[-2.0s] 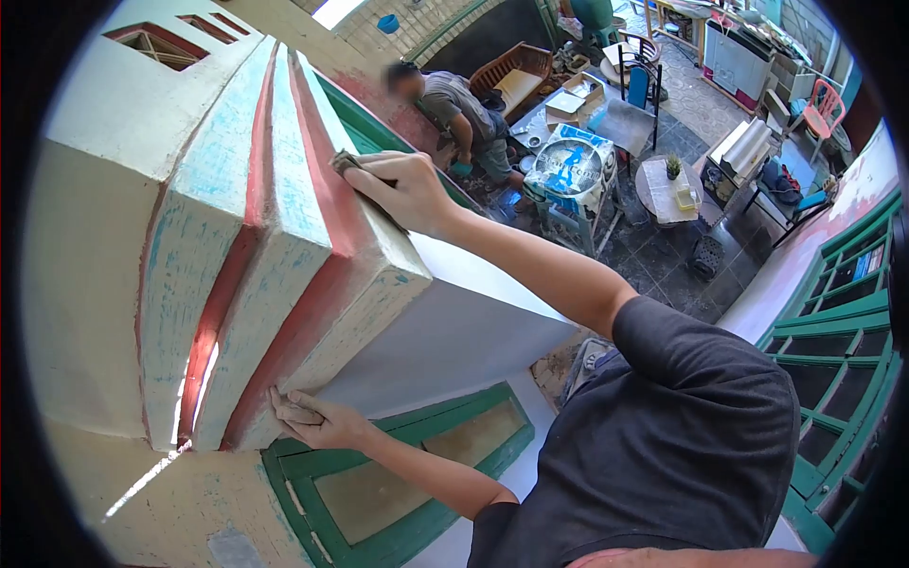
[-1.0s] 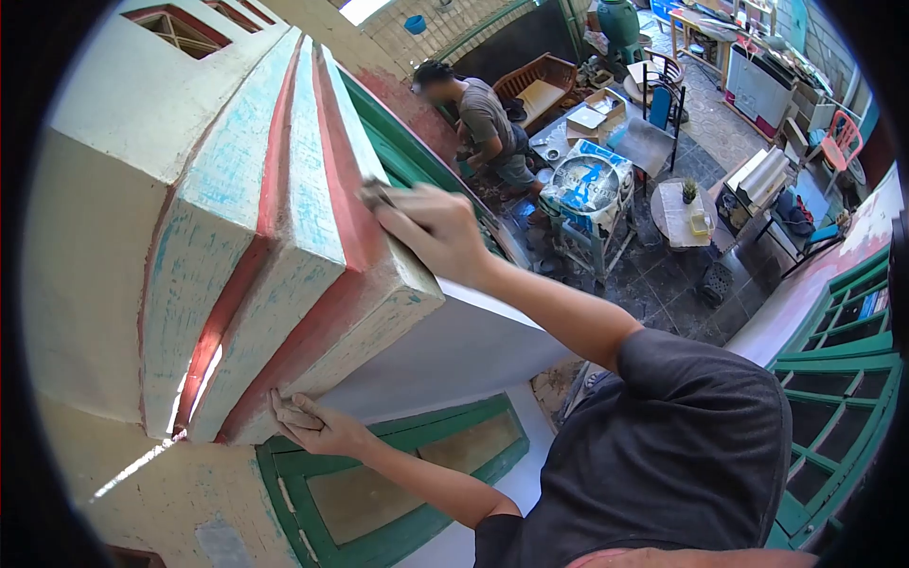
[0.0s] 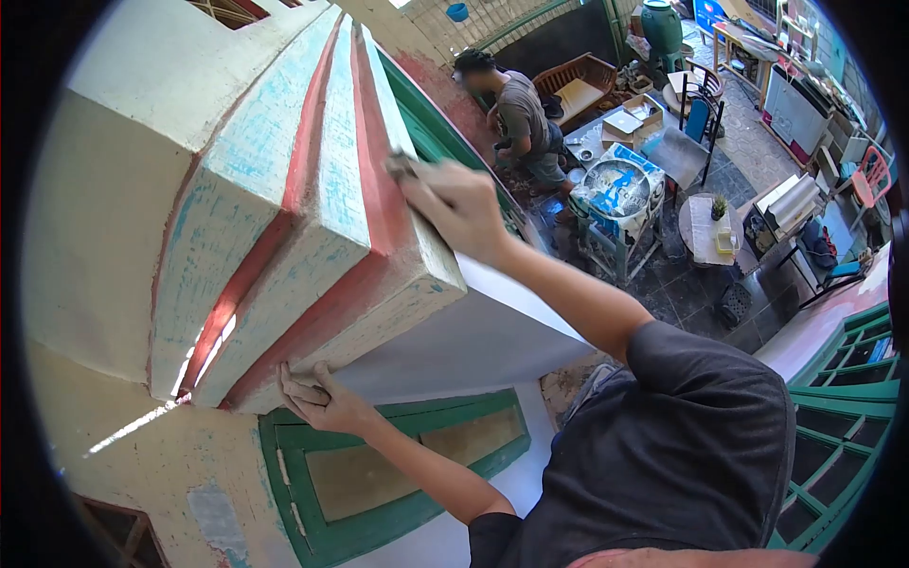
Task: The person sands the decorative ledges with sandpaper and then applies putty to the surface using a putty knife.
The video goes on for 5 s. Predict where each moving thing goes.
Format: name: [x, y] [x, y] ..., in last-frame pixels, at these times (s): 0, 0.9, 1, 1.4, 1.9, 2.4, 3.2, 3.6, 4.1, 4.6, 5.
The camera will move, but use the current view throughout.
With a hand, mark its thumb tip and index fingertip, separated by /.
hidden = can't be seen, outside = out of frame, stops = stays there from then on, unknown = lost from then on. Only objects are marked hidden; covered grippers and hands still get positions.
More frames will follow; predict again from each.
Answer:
folded gray sandpaper: [402, 166] [392, 134] [389, 115] [429, 216] [436, 236] [421, 200] [408, 190] [444, 250] [448, 252] [434, 214] [415, 160]
wooden-handled putty knife: [307, 392] [308, 390] [308, 389] [310, 391] [309, 390] [307, 390] [409, 345] [409, 330] stops
left hand: [312, 362]/[284, 365] [317, 367]/[285, 365] [316, 366]/[285, 365] [316, 365]/[285, 366] [314, 364]/[285, 365] [314, 361]/[284, 366] [430, 301]/[364, 301] [441, 286]/[383, 285] [441, 287]/[384, 287] stops
right hand: [410, 194]/[414, 200] [397, 141]/[411, 152] [395, 127]/[403, 137] [433, 218]/[436, 228] [440, 242]/[442, 252] [433, 221]/[436, 227] [419, 206]/[428, 216] [455, 266]/[445, 268] [453, 260]/[439, 250] [446, 234]/[449, 239] [420, 165]/[430, 177]

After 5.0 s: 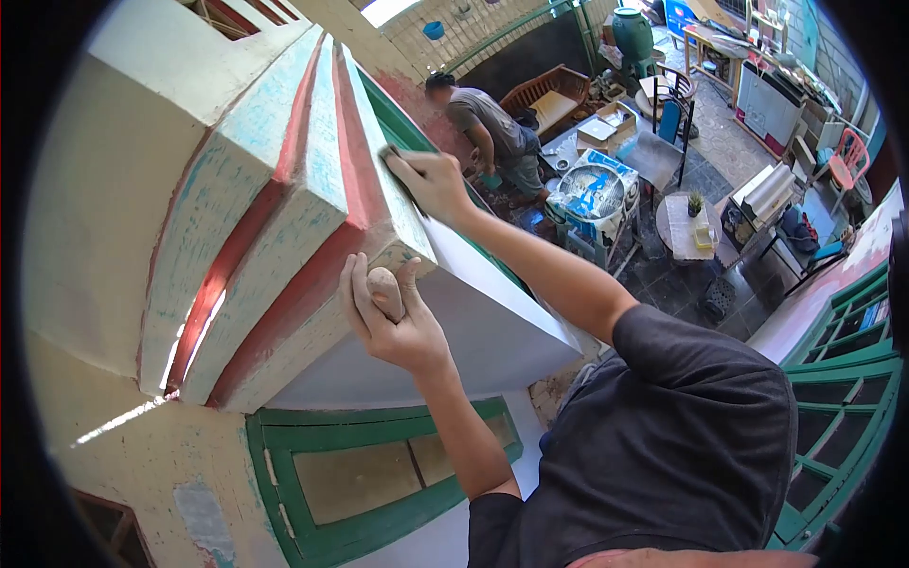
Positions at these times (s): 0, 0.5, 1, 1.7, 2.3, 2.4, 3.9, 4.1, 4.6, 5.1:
folded gray sandpaper: [389, 155] [387, 159] [376, 161] [350, 279] [345, 335] [315, 349] [427, 394] [422, 401] [437, 407] [450, 409]
wooden-handled putty knife: [385, 293] [384, 292] [382, 296] [307, 360] [301, 352] [296, 352] [434, 417] [428, 424] [425, 429] [443, 434]
left hand: [412, 260]/[363, 262] [407, 259]/[360, 260] [375, 277]/[360, 259] [304, 355]/[278, 343] [307, 354]/[281, 346] [306, 356]/[282, 347] [441, 403]/[449, 405] [445, 406]/[444, 400] [421, 415]/[426, 401] [452, 414]/[450, 409]
right hand: [393, 158]/[403, 171] [392, 160]/[399, 171] [382, 169]/[389, 172] [352, 300]/[348, 298] [321, 323]/[316, 319] [325, 347]/[320, 342] [430, 420]/[410, 382] [424, 417]/[409, 386] [440, 410]/[432, 385] [450, 407]/[457, 400]

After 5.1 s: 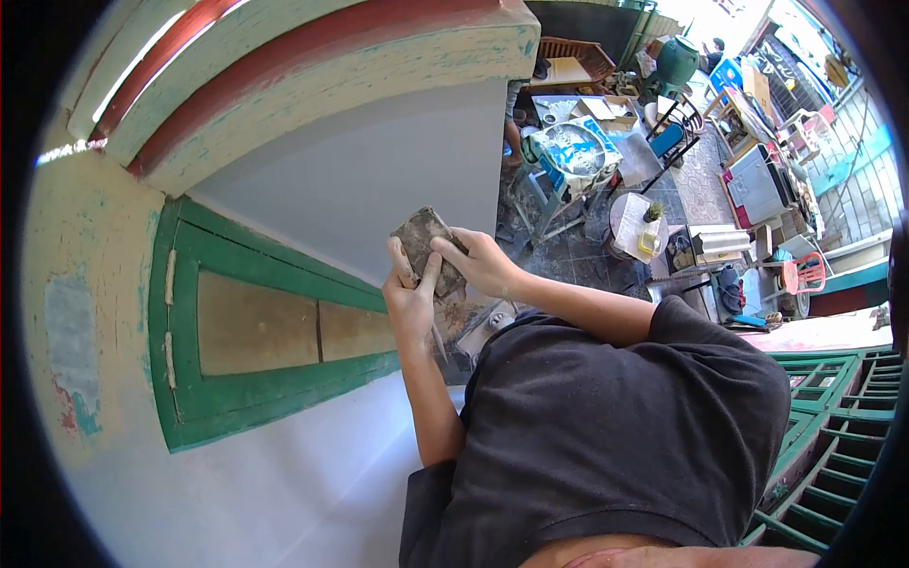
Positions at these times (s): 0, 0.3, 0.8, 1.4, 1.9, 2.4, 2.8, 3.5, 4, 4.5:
folded gray sandpaper: [429, 248] [427, 252] [414, 259] [405, 266] [411, 267] [415, 269] [412, 261] [440, 196] [508, 124] [473, 116]
wooden-handled putty knife: [411, 277] [407, 281] [391, 280] [383, 287] [391, 285] [392, 292] [391, 285] [418, 223] [480, 157] [449, 154]
left hand: [434, 252]/[427, 250] [427, 254]/[426, 257] [410, 255]/[413, 260] [400, 264]/[405, 277] [408, 266]/[410, 269] [416, 267]/[415, 270] [411, 255]/[415, 266] [456, 199]/[442, 209] [517, 133]/[497, 141] [476, 133]/[461, 139]
right hand: [434, 245]/[435, 245] [440, 265]/[436, 265] [442, 266]/[444, 249] [433, 274]/[438, 260] [435, 271]/[444, 259] [429, 270]/[432, 255] [428, 260]/[423, 240] [453, 250]/[447, 192] [498, 168]/[528, 111] [474, 157]/[487, 105]

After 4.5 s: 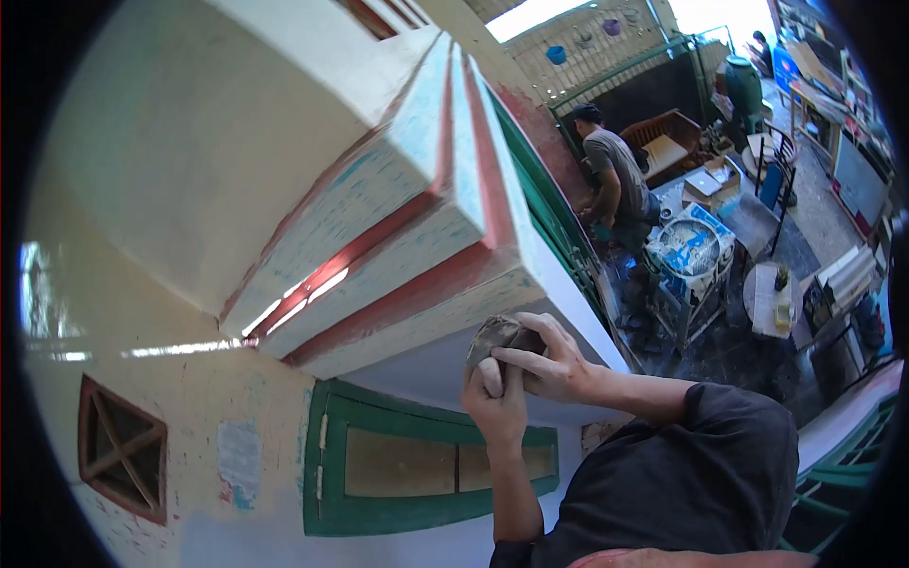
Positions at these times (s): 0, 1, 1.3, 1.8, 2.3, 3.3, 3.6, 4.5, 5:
folded gray sandpaper: [503, 345] [279, 257] [246, 297] [235, 292] [255, 291] [270, 286] [257, 294] [245, 329] [240, 338]
wooden-handled putty knife: [491, 378] [371, 367] [369, 358] [369, 354] [370, 354] [365, 355] stops
left hand: [510, 357]/[501, 362] [374, 350]/[350, 337] [370, 344]/[355, 338] [365, 340]/[362, 336] [362, 341]/[361, 337] [356, 343]/[355, 343] [360, 343]/[357, 341] [355, 351]/[351, 345] [354, 352]/[349, 346]
right hand: [512, 375]/[498, 349] [319, 260]/[276, 262] [279, 292]/[250, 299] [274, 291]/[244, 295] [289, 298]/[260, 299] [300, 295]/[279, 295] [287, 297]/[259, 301] [270, 328]/[249, 329] [258, 337]/[238, 340]

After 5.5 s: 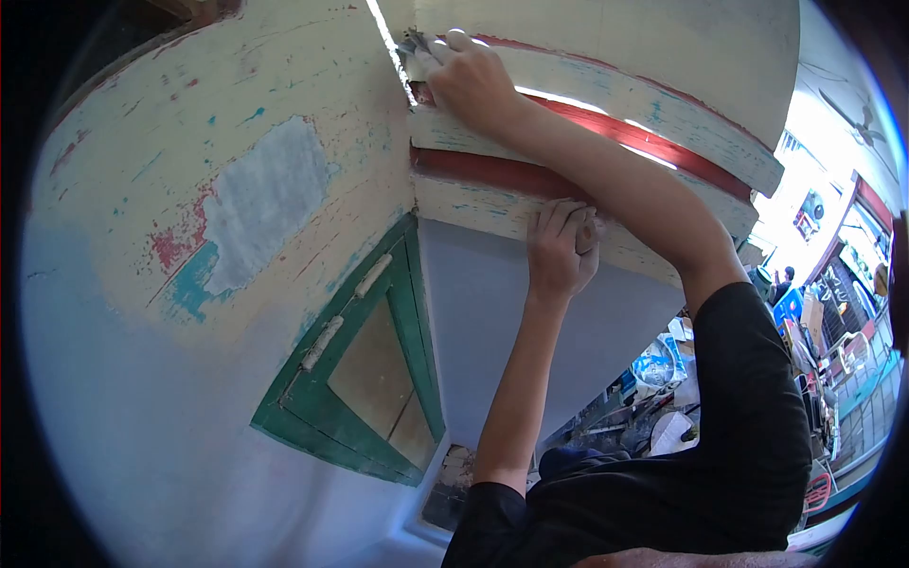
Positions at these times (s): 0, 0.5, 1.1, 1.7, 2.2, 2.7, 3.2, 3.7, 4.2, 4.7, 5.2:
folded gray sandpaper: [415, 50] [440, 75] [421, 55] [420, 41] [464, 77] [462, 52] [453, 37] [436, 52] [428, 68] [423, 63] [492, 81]
right hand: [443, 78]/[425, 53] [461, 97]/[443, 71] [449, 86]/[430, 63] [442, 80]/[441, 62] [488, 101]/[476, 79] [484, 82]/[470, 62] [479, 58]/[471, 39] [462, 88]/[458, 71] [448, 99]/[442, 82] [454, 98]/[442, 80] [513, 108]/[492, 82]

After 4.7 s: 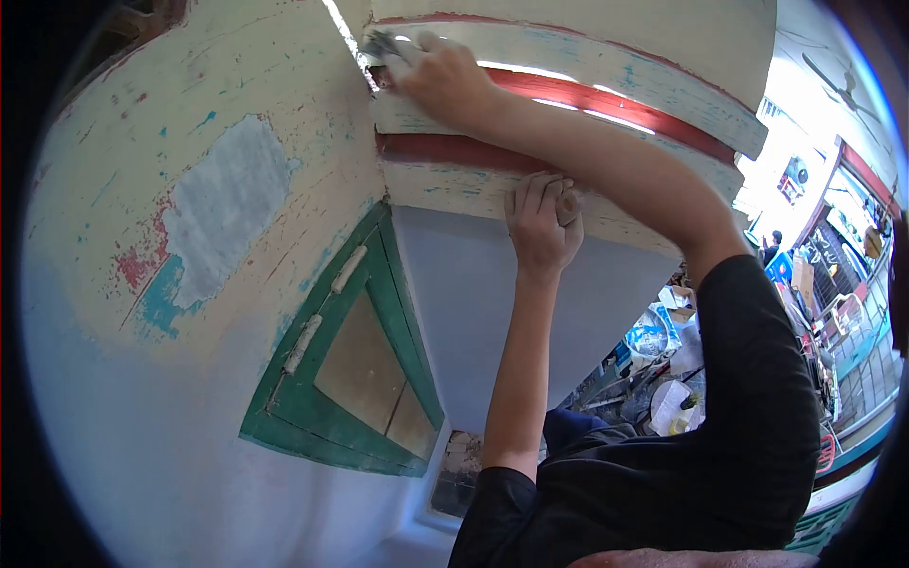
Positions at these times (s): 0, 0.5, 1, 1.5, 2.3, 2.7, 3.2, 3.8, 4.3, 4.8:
folded gray sandpaper: [381, 47] [453, 57] [447, 22] [458, 12] outside outside [491, 1] outside outside [549, 10]
right hand: [416, 79]/[402, 62] [477, 82]/[453, 58] [470, 58]/[463, 43] [497, 52]/[488, 33] [531, 25]/[515, 5] outside [522, 0]/outside outside [457, 5]/[444, 5] [588, 31]/[559, 17]

